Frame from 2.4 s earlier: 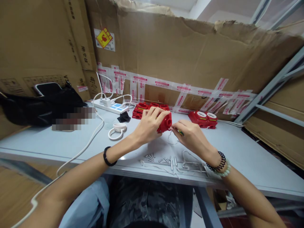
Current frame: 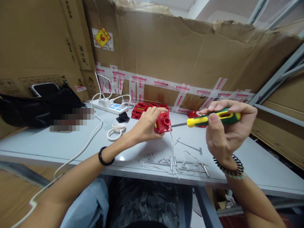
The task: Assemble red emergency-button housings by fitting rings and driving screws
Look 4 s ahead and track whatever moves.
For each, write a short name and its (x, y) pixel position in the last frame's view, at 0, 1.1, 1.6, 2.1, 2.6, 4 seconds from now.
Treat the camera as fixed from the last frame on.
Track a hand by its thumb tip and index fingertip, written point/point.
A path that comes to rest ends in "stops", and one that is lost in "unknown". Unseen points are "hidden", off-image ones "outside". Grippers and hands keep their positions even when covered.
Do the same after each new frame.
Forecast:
red button housing with white ring: (161, 123) (162, 124) (162, 123) (162, 123) (162, 122) (185, 135)
green and yellow screwdriver: (207, 120) (197, 120) (196, 120) (200, 121) (197, 114) (223, 122)
left hand: (163, 132)/(167, 113) (161, 132)/(168, 116) (160, 132)/(167, 115) (163, 132)/(170, 127) (165, 131)/(170, 126) (186, 141)/(212, 125)
right hand: (210, 115)/(228, 113) (198, 122)/(200, 107) (200, 116)/(198, 104) (203, 109)/(206, 112) (201, 98)/(207, 107) (207, 125)/(207, 114)

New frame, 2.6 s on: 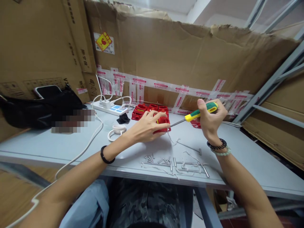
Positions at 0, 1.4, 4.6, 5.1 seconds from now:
red button housing with white ring: (161, 123) (188, 136) (187, 117) (187, 117)
green and yellow screwdriver: (196, 115) (221, 123) (175, 124) (175, 139)
red housing cover: (163, 109) (163, 109) (166, 116) (161, 131)
red housing base: hidden (164, 117) (167, 126) (163, 143)
left hand: (164, 132)/(169, 127) (185, 141)/(211, 126) outside (164, 126)/(157, 120)
right hand: (199, 99)/(205, 108) (206, 126)/(206, 115) (176, 126)/(173, 127) (174, 141)/(172, 143)

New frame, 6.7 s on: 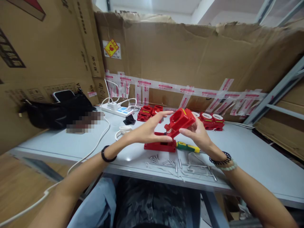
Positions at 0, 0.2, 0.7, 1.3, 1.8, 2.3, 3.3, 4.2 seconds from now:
red housing cover: (181, 122) (183, 121) (182, 122) (185, 122) (183, 123) (184, 125) (184, 128) (182, 130)
white plastic ring: (125, 129) (128, 126) (134, 119) (177, 120) stops
left hand: (170, 140)/(174, 114) (141, 132)/(136, 126) (139, 124)/(143, 115) (176, 130)/(180, 112) (177, 131)/(182, 112) (177, 133)/(184, 112) (177, 131)/(180, 113) (176, 131)/(179, 109)
right hand: (178, 129)/(180, 114) (181, 126)/(184, 112) (180, 130)/(184, 113) (180, 135)/(186, 111) (178, 137)/(184, 113) (179, 137)/(184, 113) (183, 135)/(181, 117) (183, 131)/(178, 119)

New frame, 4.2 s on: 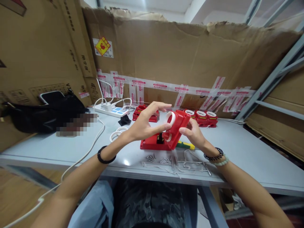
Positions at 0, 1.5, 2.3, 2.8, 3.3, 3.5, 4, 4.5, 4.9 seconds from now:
red housing cover: (177, 128) (176, 129) (177, 131) (177, 133) (186, 132) (178, 129) (179, 131) (179, 122) (166, 116)
white plastic ring: (171, 119) (171, 120) (172, 123) (172, 125) (175, 125) (173, 121) (173, 123) (175, 112) (168, 108)
left hand: (170, 130)/(172, 107) (170, 130)/(173, 112) (170, 133)/(174, 117) (172, 137)/(173, 120) (169, 132)/(182, 125) (171, 131)/(176, 112) (173, 134)/(177, 116) (168, 124)/(173, 104) (166, 126)/(167, 105)
right hand: (177, 129)/(173, 117) (176, 130)/(172, 118) (177, 129)/(173, 121) (179, 126)/(173, 124) (184, 115)/(175, 124) (180, 120)/(171, 122) (182, 122)/(173, 125) (184, 116)/(175, 114) (176, 120)/(178, 109)

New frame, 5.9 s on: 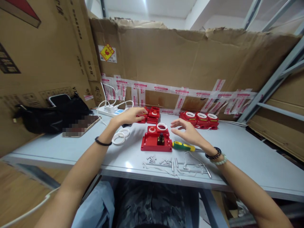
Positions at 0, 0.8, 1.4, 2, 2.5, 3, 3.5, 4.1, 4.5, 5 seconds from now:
black plastic insert: (129, 117) (130, 114) (163, 134) stops
clear round disc: hidden hidden hidden hidden hidden hidden (116, 116) (162, 130) (162, 132) (162, 133)
left hand: (144, 118)/(147, 115) (134, 116)/(132, 114) (162, 135)/(166, 134) (161, 135)/(166, 133) (132, 124)/(132, 122) (120, 126)/(113, 123) (119, 121)/(119, 115) (163, 134)/(169, 129) (163, 136)/(167, 131) (162, 138)/(166, 132)
right hand: (172, 130)/(171, 125) (174, 135)/(173, 131) (171, 139)/(167, 132) (170, 140)/(166, 130) (174, 136)/(167, 126) (172, 136)/(167, 125) (172, 136)/(170, 123) (171, 137)/(170, 124) stops

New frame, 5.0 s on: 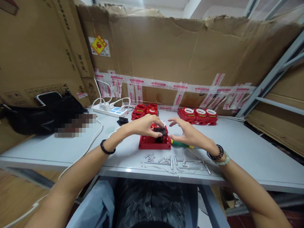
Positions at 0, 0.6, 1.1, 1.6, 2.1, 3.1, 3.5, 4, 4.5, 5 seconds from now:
red housing cover: (155, 127) (155, 127) (155, 127) (155, 127) (155, 125) (151, 113) (158, 126) (156, 132) stops
white plastic ring: (161, 124) (161, 124) (161, 124) (161, 124) (160, 123) (152, 109) (162, 124) (160, 130) stops
left hand: (161, 135)/(165, 130) (161, 135)/(165, 129) (161, 135)/(165, 129) (156, 121)/(157, 118) (156, 127)/(160, 117) (152, 115)/(154, 105) (160, 131)/(165, 119) (158, 138)/(163, 126) (159, 139)/(164, 126) (156, 140)/(163, 127)
right hand: (171, 136)/(167, 122) (170, 137)/(167, 122) (170, 137)/(167, 122) (172, 135)/(169, 123) (166, 141)/(158, 130) (164, 143)/(159, 128) (168, 133)/(169, 114) (163, 142)/(160, 132) stops

